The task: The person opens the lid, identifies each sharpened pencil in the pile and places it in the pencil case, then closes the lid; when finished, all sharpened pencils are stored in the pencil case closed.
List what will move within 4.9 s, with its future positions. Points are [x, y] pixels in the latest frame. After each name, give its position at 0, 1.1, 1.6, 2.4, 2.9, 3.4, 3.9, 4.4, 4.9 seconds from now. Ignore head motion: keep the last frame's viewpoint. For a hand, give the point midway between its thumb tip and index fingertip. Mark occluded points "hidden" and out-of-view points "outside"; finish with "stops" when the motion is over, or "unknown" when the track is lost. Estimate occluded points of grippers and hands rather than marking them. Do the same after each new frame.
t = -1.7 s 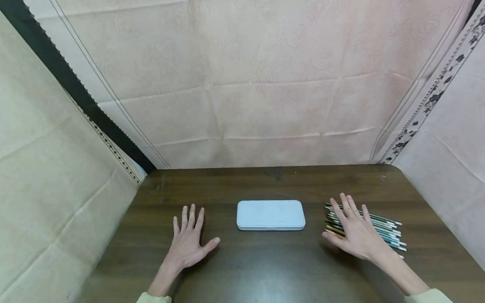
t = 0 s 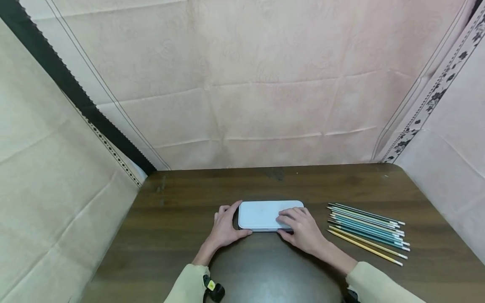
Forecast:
right hand: [275, 228] [275, 223] [275, 223] [274, 224] [274, 221] [277, 221] [291, 204] [299, 187] [301, 181]

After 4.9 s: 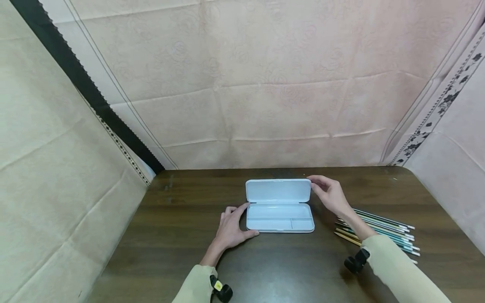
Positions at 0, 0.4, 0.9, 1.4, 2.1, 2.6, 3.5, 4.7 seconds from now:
right hand: [308, 182] [307, 181] [308, 183] [319, 187] [362, 235] [381, 256] stops

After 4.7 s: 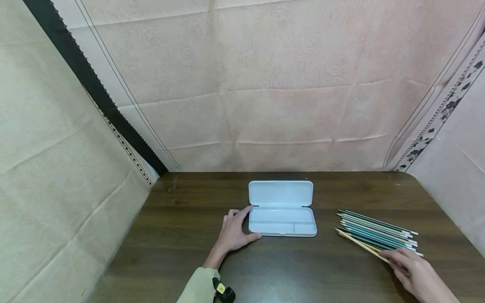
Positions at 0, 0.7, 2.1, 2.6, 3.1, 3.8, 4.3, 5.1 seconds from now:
yellow pencil: [372, 248] [347, 236] [292, 218] [284, 218] stops
right hand: [384, 260] [352, 238] [299, 220] [292, 220] [290, 219] [307, 212] [357, 230] [395, 253]

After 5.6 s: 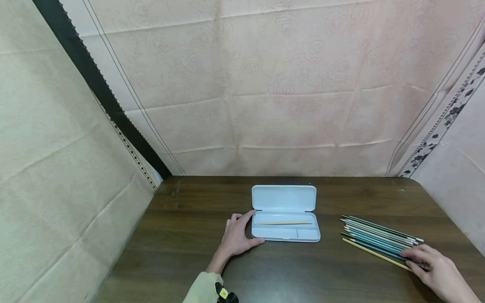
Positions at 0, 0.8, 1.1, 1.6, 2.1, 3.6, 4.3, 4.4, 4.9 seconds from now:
dark green pencil: [381, 251] [382, 251] [381, 250] [381, 251] [378, 247] [309, 222] [291, 222] [290, 223] [285, 225]
right hand: [401, 261] [402, 262] [400, 262] [402, 261] [389, 252] [319, 224] [302, 223] [300, 223] [297, 224]

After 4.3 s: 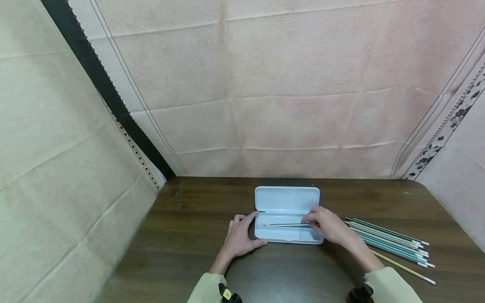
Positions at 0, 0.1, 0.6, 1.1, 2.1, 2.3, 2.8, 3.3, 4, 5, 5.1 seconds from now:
right hand: [305, 225] [304, 225] [301, 225] [326, 221] [386, 245] [392, 247] [401, 254] [400, 254] stops

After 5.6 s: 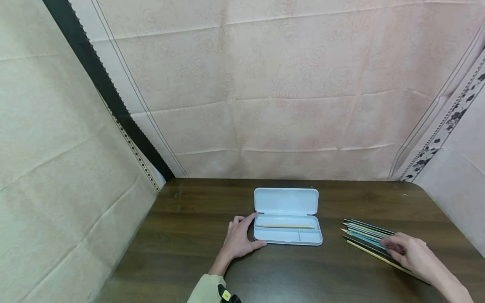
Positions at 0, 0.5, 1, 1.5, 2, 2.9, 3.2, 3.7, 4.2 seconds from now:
teal pencil: [377, 244] [354, 235] [332, 229] [308, 223] [293, 222] [285, 224] stops
right hand: [382, 248] [357, 239] [332, 231] [311, 225] [297, 223] [291, 223] [304, 221] [350, 227] [381, 243]

